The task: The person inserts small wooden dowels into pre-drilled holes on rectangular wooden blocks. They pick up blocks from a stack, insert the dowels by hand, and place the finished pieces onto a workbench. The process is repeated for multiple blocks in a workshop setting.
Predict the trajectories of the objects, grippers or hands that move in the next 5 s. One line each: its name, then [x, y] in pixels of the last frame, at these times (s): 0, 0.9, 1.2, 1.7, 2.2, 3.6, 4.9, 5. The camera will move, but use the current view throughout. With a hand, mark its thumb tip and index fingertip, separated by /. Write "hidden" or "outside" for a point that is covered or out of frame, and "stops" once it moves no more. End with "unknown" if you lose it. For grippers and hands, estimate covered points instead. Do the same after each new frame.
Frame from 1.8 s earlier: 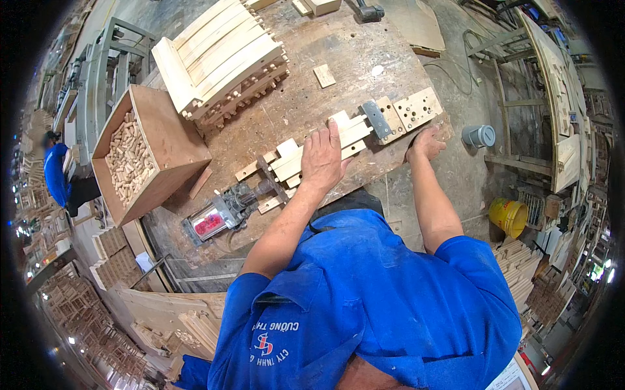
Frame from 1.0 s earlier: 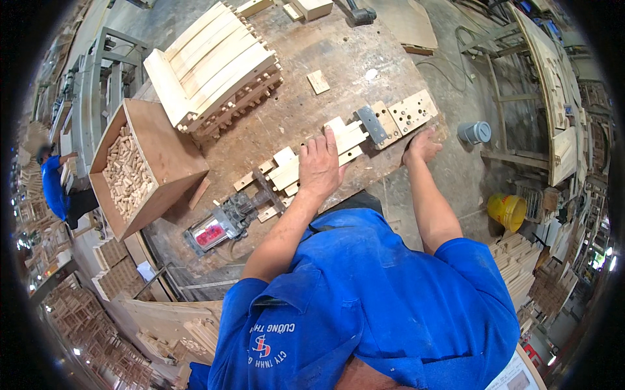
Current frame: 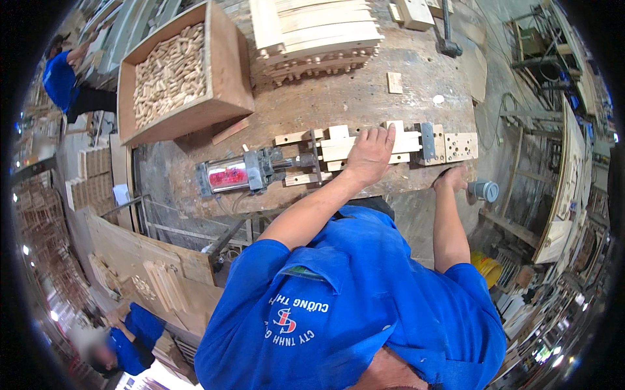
pair of doweled wooden blocks: [371, 146] [364, 143] [373, 126] [373, 86] outside outside [270, 0] outside
left hand: [388, 164]/[391, 125] [375, 156]/[371, 126] [376, 145]/[370, 115] [379, 106]/[357, 79] outside [289, 4]/outside outside outside
right hand: [466, 164]/[460, 178] [460, 163]/[455, 179] [459, 162]/[454, 177] [456, 162]/[453, 176] [457, 162]/[453, 175] [458, 164]/[452, 179] [452, 158]/[451, 172] [450, 157]/[450, 171]

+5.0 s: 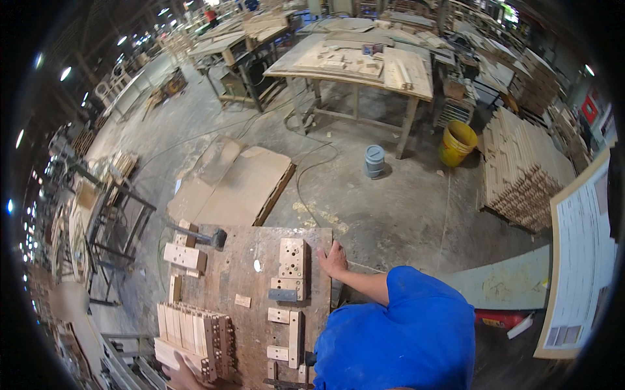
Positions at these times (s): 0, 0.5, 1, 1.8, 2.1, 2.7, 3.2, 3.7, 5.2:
left hand: [173, 347]/[156, 362] outside outside outside outside outside outside outside outside
right hand: [316, 249]/[333, 243] [304, 263]/[307, 246] outside outside outside outside outside outside outside

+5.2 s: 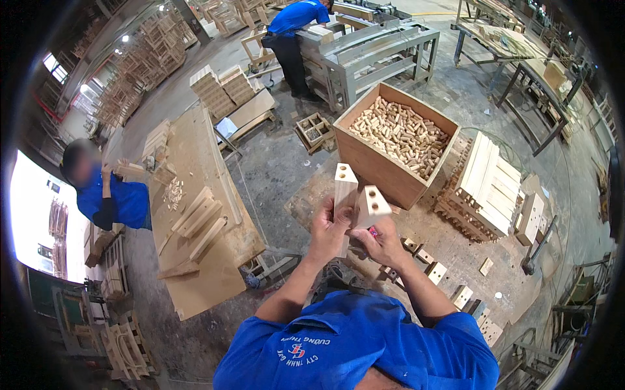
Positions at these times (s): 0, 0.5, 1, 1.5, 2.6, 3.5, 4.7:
drilled wooden block: [343, 203] [334, 205] [327, 197] [326, 203] [297, 223] [338, 232] [342, 234]
drilled wooden block: [368, 216] [374, 202] [343, 193] [341, 203] [307, 229] [343, 241] [346, 243]
small wooden dowel: hidden hidden hidden hidden hidden [364, 203] [365, 216]
left hand: [347, 209]/[350, 197] [335, 204]/[341, 197] [337, 197]/[337, 192] [340, 205]/[336, 190] [319, 232]/[298, 213] [351, 250]/[341, 221] [353, 250]/[349, 220]
right hand: [352, 233]/[350, 212] [361, 218]/[366, 204] [348, 218]/[352, 195] [342, 233]/[350, 202] [397, 134]/[396, 132] [368, 209]/[366, 201] [368, 223]/[368, 214]

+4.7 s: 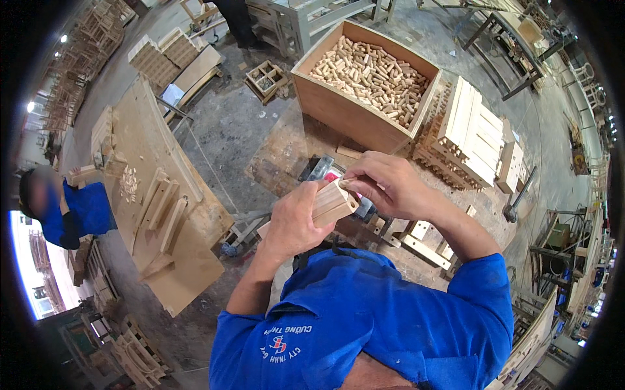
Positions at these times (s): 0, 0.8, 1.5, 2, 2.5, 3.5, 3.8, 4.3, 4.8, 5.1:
drilled wooden block: [318, 202] [320, 206] [322, 212] [322, 212] [322, 213] [318, 198] [323, 199] [325, 214] [326, 212] [316, 202]
drilled wooden block: [325, 214] [327, 219] [329, 226] [329, 226] [328, 226] [325, 209] [329, 212] [332, 228] [333, 225] [326, 215]
small wooden dowel: [346, 182] [355, 185] [353, 195] [354, 193] [351, 194] hidden hidden hidden hidden [339, 176]
small wooden dowel: hidden hidden hidden hidden hidden [348, 167] [354, 183] [359, 197] [352, 196] [347, 176]
left hand: [333, 218]/[325, 185] [337, 225]/[327, 188] [339, 232]/[332, 195] [339, 233]/[334, 194] [339, 232]/[330, 195] [335, 215]/[322, 181] [341, 219]/[329, 184] [341, 233]/[335, 194] [343, 230]/[334, 195] [339, 225]/[326, 186]
right hand: [351, 190]/[349, 179] [361, 192]/[357, 182] [365, 200]/[361, 190] [368, 201]/[363, 190] [357, 203]/[357, 191] [362, 163]/[355, 154] [360, 186]/[353, 178] [368, 202]/[358, 191] [360, 200]/[352, 189] [383, 107]/[378, 98]

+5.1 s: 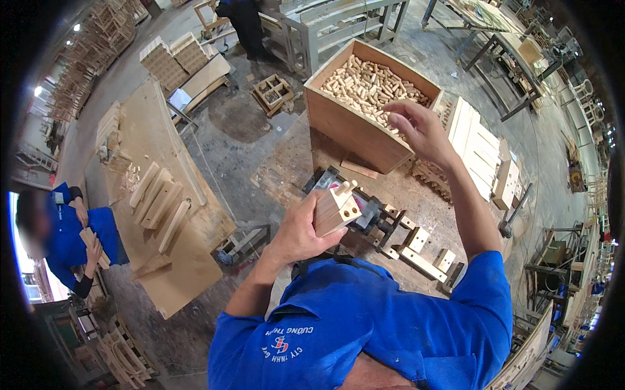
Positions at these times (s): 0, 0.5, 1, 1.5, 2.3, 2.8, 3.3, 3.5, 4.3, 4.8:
drilled wooden block: [322, 209] [315, 203] [313, 199] [325, 201] [313, 197] [312, 195] [316, 194] [317, 196] [320, 201] [322, 204]
drilled wooden block: [331, 221] [322, 216] [322, 212] [331, 213] [322, 209] [321, 206] [326, 206] [326, 208] [329, 213] [331, 216]
small wooden dowel: [345, 185] [336, 182] [330, 176] [346, 177] [329, 174] [326, 174] [332, 172] [332, 174] [335, 180] [338, 183]
small wooden dowel: [353, 185] [343, 181] [339, 175] [356, 175] [337, 170] [334, 169] [340, 168] [339, 170] [342, 178] [347, 179]
small wooden dowel: hidden hidden [393, 122] [361, 201] [341, 197] [336, 189] [343, 195] [343, 197] [346, 203] [351, 206]
small wooden dowel: hidden hidden hidden hidden hidden [388, 117] [358, 185] [359, 190] stops
left hand: [343, 231]/[332, 194] [328, 218]/[315, 184] [327, 216]/[314, 182] [337, 215]/[330, 179] [329, 212]/[314, 180] [330, 210]/[310, 180] [335, 210]/[319, 178] [336, 212]/[322, 179] [338, 219]/[326, 185] [341, 222]/[328, 188]
right hand: [388, 123]/[383, 115] [389, 129]/[383, 126] [391, 125]/[392, 120] [368, 209]/[366, 198] [401, 114]/[398, 109] [394, 122]/[386, 117] [375, 191]/[367, 181] [372, 197]/[364, 189] [370, 204]/[372, 195] [372, 208]/[366, 193]

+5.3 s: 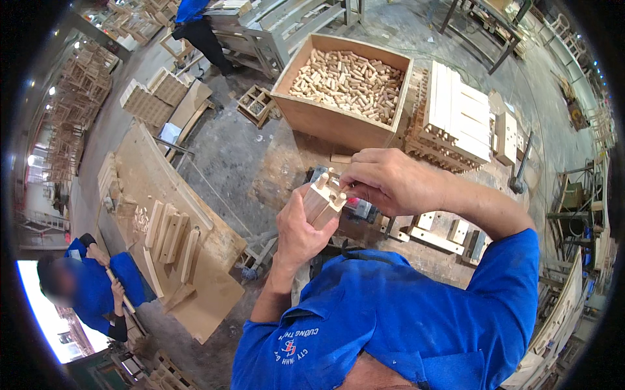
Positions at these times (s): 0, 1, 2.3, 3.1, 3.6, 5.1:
drilled wooden block: [312, 204] [310, 187] [293, 223] [300, 216] [299, 220] [302, 198]
drilled wooden block: [323, 214] [321, 174] [288, 212] [296, 205] [295, 208] [293, 190]
small wooden dowel: [322, 179] [251, 147] hidden hidden hidden hidden
small wooden dowel: [340, 199] [262, 131] hidden hidden hidden hidden
small wooden dowel: hidden hidden [357, 88] [338, 184] [342, 191] [325, 148]
left hand: [336, 215]/[313, 186] [322, 218]/[267, 185] [287, 226]/[273, 212] [287, 220]/[285, 194] [286, 225]/[285, 198] [302, 208]/[285, 188]
right hand: [352, 196]/[350, 185] [346, 225]/[327, 217] [366, 97]/[367, 94] [349, 193]/[344, 180] [350, 197]/[349, 187] [369, 100]/[374, 96]

